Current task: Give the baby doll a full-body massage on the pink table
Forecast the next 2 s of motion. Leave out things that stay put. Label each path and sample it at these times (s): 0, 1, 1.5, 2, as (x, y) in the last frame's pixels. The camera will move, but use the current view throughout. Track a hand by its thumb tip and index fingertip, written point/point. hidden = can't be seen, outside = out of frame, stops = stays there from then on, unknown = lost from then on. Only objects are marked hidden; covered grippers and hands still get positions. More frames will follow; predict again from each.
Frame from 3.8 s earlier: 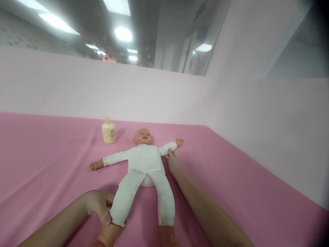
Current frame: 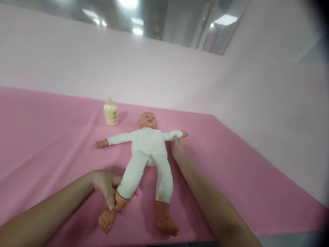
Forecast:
left hand: (105, 214)/(137, 197) (120, 203)/(136, 200) (129, 152)/(138, 162) (119, 198)/(136, 192)

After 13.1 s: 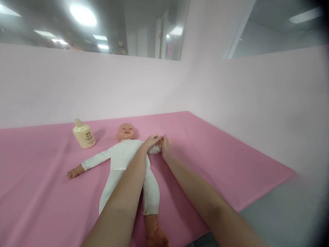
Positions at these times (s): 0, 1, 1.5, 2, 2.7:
left hand: (163, 135)/(159, 141) (158, 130)/(157, 135) (165, 138)/(162, 134) (162, 134)/(161, 132) (152, 127)/(157, 133)
right hand: (165, 133)/(160, 139) (160, 134)/(156, 133) unknown

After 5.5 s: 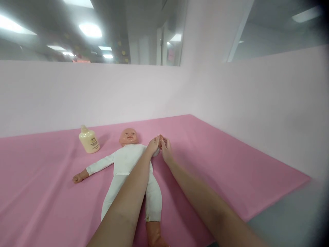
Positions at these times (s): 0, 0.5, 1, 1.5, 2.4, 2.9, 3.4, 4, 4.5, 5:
left hand: (159, 134)/(163, 141) (158, 135)/(163, 141) (162, 136)/(165, 142) (162, 134)/(166, 143) (159, 135)/(163, 140) (167, 141)/(166, 147) (165, 138)/(166, 145) stops

